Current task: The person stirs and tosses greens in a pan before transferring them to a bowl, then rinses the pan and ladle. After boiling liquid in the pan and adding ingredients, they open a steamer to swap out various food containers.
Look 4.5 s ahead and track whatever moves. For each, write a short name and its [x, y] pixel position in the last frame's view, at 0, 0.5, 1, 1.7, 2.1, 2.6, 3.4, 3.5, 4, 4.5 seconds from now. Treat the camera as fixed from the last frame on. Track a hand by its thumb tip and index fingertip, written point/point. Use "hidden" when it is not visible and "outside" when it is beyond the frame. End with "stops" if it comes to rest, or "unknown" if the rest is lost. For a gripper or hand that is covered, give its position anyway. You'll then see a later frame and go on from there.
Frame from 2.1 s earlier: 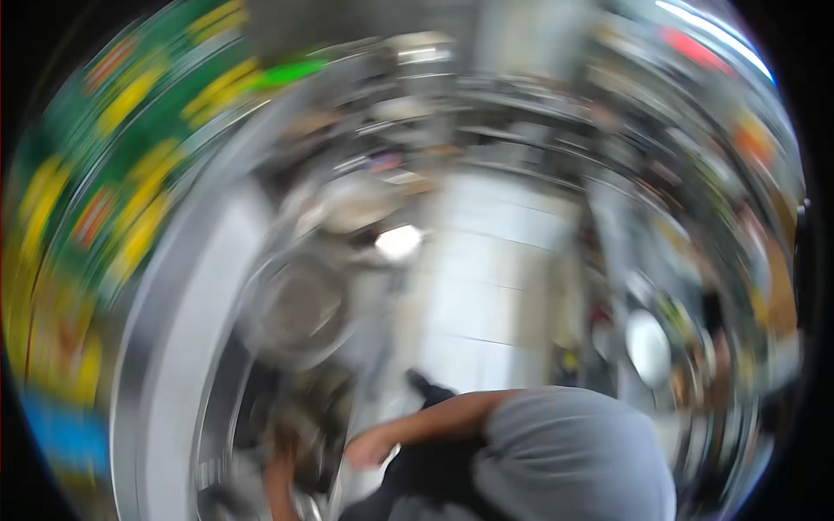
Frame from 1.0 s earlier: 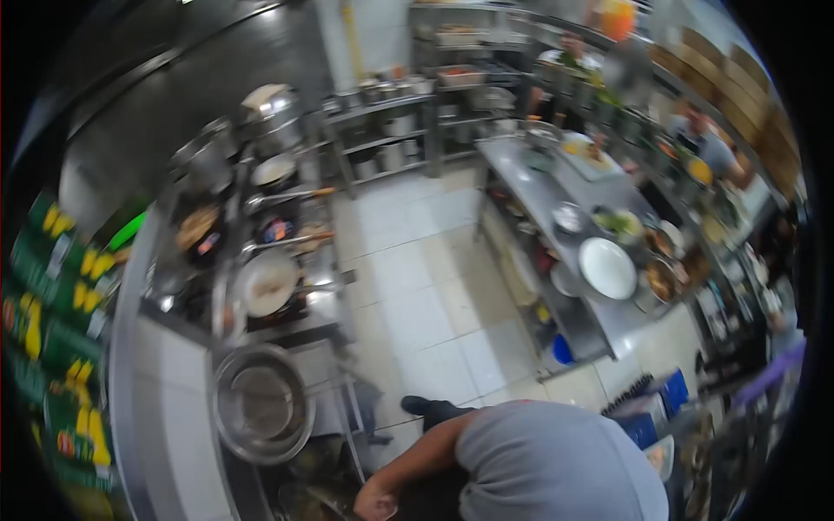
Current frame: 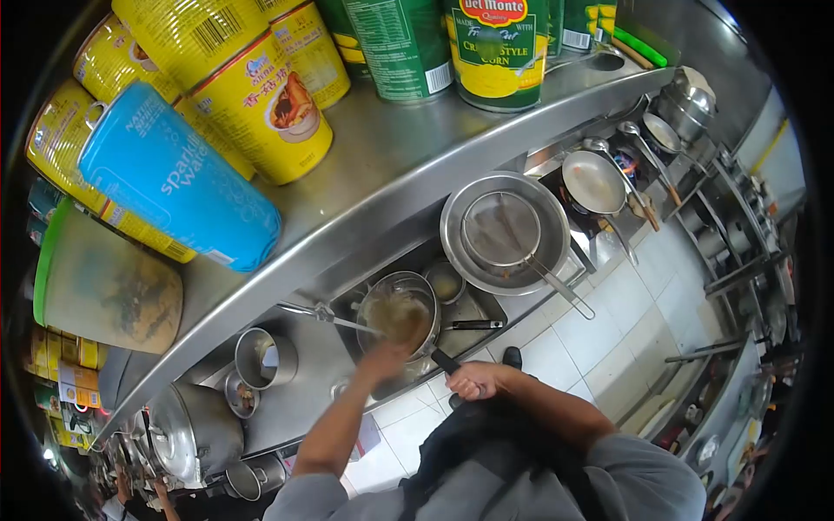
dark frying pan with black handle: [399, 315] [409, 317] hidden hidden hidden hidden hidden hidden [421, 325] [402, 318]
bamboo wok brush: [405, 328] [393, 300] hidden hidden hidden hidden hidden hidden [400, 312] [377, 334]
left hand: [403, 348]/[404, 343] [392, 317]/[390, 316] [480, 316]/[480, 315] [477, 318]/[477, 314] [476, 319]/[477, 313] [481, 322]/[482, 313] [481, 324]/[483, 310] [478, 325]/[481, 310] [393, 330]/[392, 312] [366, 333]/[368, 337]
right hand: [446, 382]/[463, 375] [451, 392]/[451, 387] [445, 383]/[446, 380] [443, 387]/[447, 383] [446, 392]/[450, 386] [443, 389]/[450, 381] [449, 390]/[458, 382] [449, 391]/[458, 384] [475, 407]/[483, 396] [463, 384]/[462, 378]

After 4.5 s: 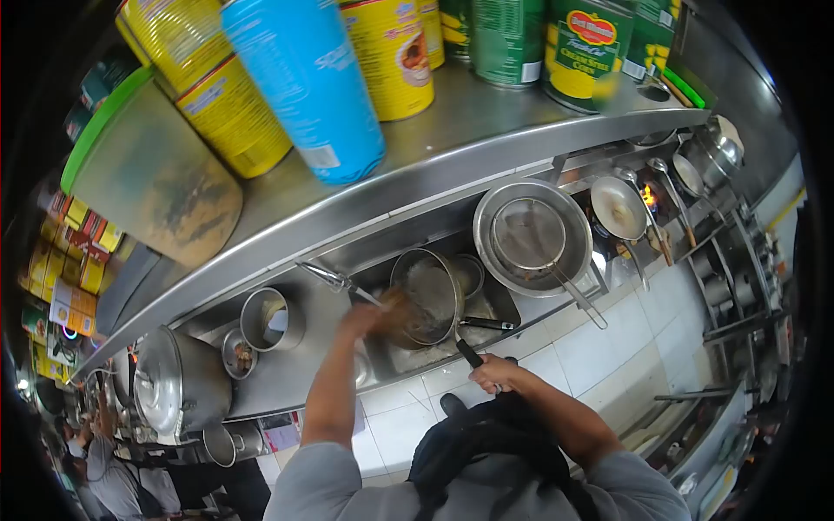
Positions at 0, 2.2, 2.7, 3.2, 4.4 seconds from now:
dark frying pan with black handle: [424, 300] [422, 286] [417, 307] [400, 298] [398, 296]
bamboo wok brush: [395, 313] [427, 327] [379, 332] [428, 317] [302, 341]
left hand: [384, 310]/[384, 314] [412, 325]/[415, 331] [380, 327]/[379, 326] [409, 327]/[412, 325] [384, 293]/[376, 284]
right hand: [472, 375]/[472, 369] [479, 363]/[484, 362] [465, 382]/[472, 377] [445, 376]/[452, 369] [445, 384]/[453, 381]

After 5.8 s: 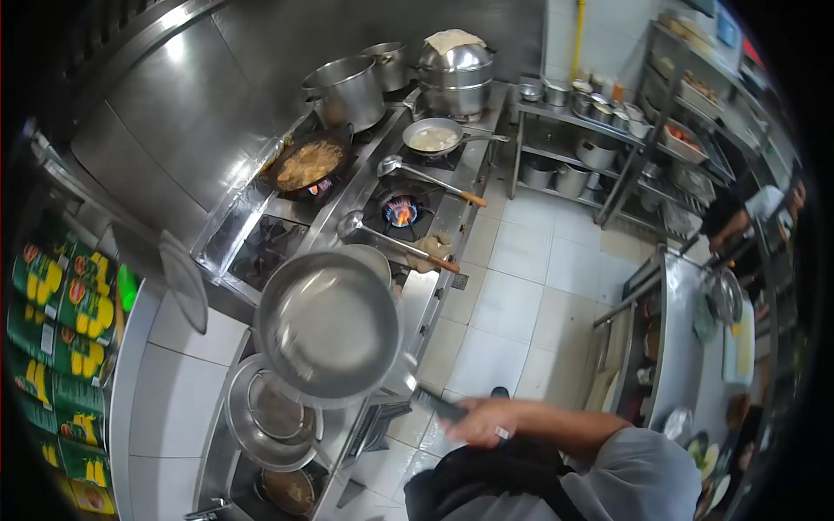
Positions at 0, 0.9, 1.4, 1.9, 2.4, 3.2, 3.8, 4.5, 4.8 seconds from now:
dark frying pan with black handle: [328, 328] [394, 182] [399, 173] [427, 88] [457, 85] [445, 72] [437, 71] [430, 126] [432, 110]
steel ladle with wooden handle: [391, 242] [372, 237] [406, 213] [379, 44] [393, 48] [390, 34] [433, 76] [407, 190] [386, 229]
left hand: [388, 509]/[389, 505] [410, 249]/[393, 255] [439, 227]/[441, 235] [409, 52]/[402, 54] [398, 42]/[398, 42] [393, 25]/[396, 28] [437, 70]/[432, 76] [448, 219]/[430, 203] [422, 237]/[408, 234]
right hand: [459, 394]/[457, 397] [447, 205]/[455, 210] [450, 197]/[455, 198] [486, 105]/[486, 106] [508, 100]/[510, 102] [491, 88]/[492, 89] [484, 90]/[484, 90] [492, 154]/[494, 151] [492, 142]/[495, 138]

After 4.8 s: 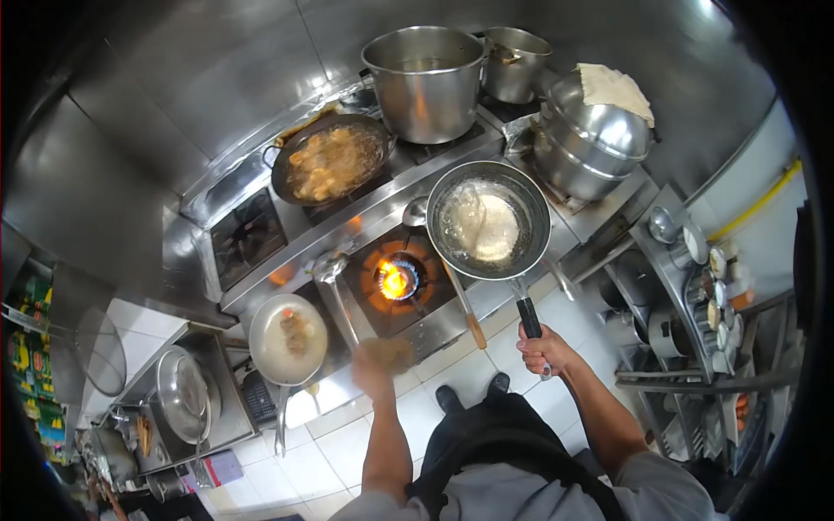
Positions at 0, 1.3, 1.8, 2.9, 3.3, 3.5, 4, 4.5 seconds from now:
dark frying pan with black handle: [487, 220] [534, 162] [542, 147] [549, 154] [545, 141] [544, 139] [555, 125] [559, 140]
steel ladle with wooden handle: [345, 317] [540, 38] [545, 24] [537, 122] [544, 35] [543, 37] [553, 22] [550, 156]
left hand: [374, 354]/[360, 342] [531, 39]/[524, 39] [532, 17]/[533, 20] [525, 185]/[539, 144] [531, 31]/[526, 30] [538, 33]/[535, 36] [538, 10]/[537, 16] [541, 182]/[528, 171]
right hand: [519, 344]/[530, 336] [590, 242]/[585, 243] [588, 230]/[587, 226] [589, 243]/[589, 239] [597, 224]/[595, 222] [591, 220]/[592, 221] [593, 209]/[592, 206] [589, 224]/[592, 221]

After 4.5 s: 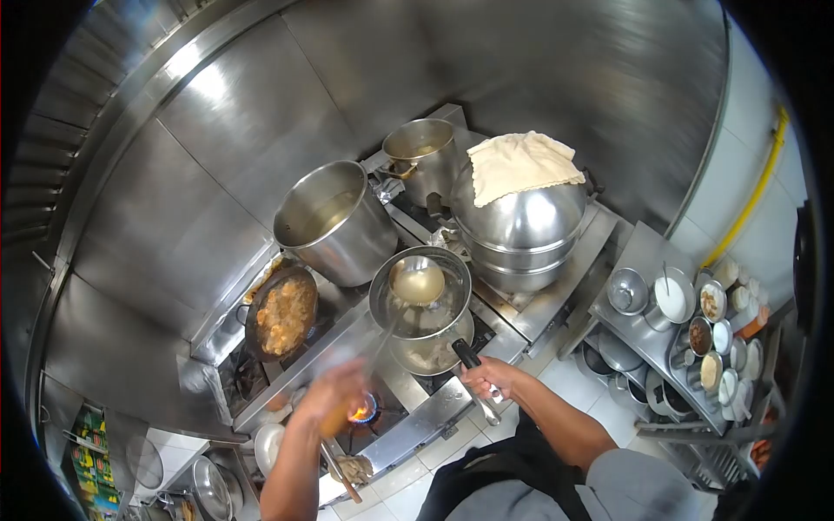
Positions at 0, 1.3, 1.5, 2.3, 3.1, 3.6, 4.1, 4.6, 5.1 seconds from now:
dark frying pan with black handle: [420, 293] [437, 258] [427, 258] [335, 409] [333, 417] hidden hidden hidden hidden
steel ladle with wooden handle: [386, 336] [393, 152] [369, 164] [317, 440] [323, 418] hidden hidden hidden hidden
left hand: [362, 377]/[364, 358] [377, 145]/[379, 151] [345, 164]/[349, 170] [293, 468]/[300, 454] [331, 475]/[324, 456] unknown
right hand: [461, 377]/[471, 369] [491, 344]/[495, 338] [485, 345]/[489, 336] [375, 471]/[383, 466] [367, 468]/[371, 469] unknown

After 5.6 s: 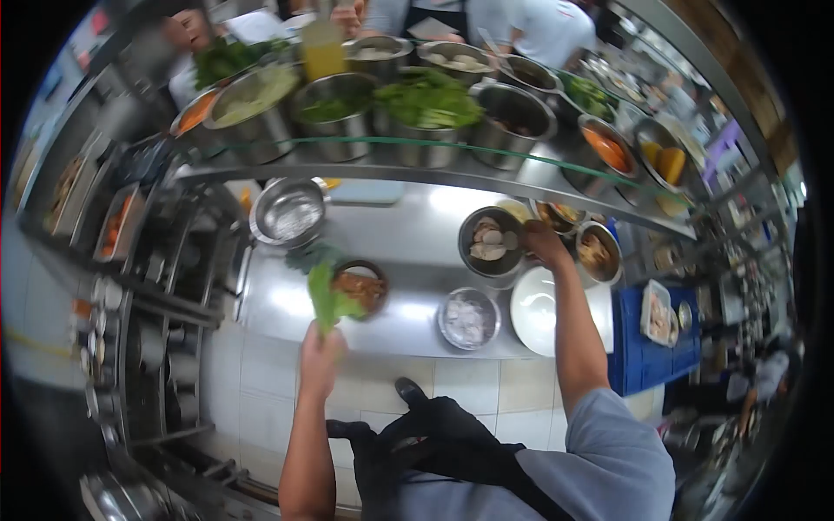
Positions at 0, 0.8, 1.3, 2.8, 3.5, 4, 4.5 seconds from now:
bunch of leafy greens: [327, 297] outside outside stops
small steel ingredient bowl: [491, 241] outside outside [372, 215] [372, 215] [372, 215] hidden
brown bowl of meat: [360, 289] [360, 289] [360, 289] [360, 289] [356, 295] [221, 359] [155, 492]
left hand: [336, 328]/[338, 320] outside outside [362, 243]/[362, 235] [355, 272]/[364, 270] [196, 353]/[202, 352] [156, 507]/[160, 508]
right hand: [516, 238]/[516, 237] outside outside [477, 337]/[482, 330] [421, 345]/[421, 347] [139, 332]/[114, 305] unknown

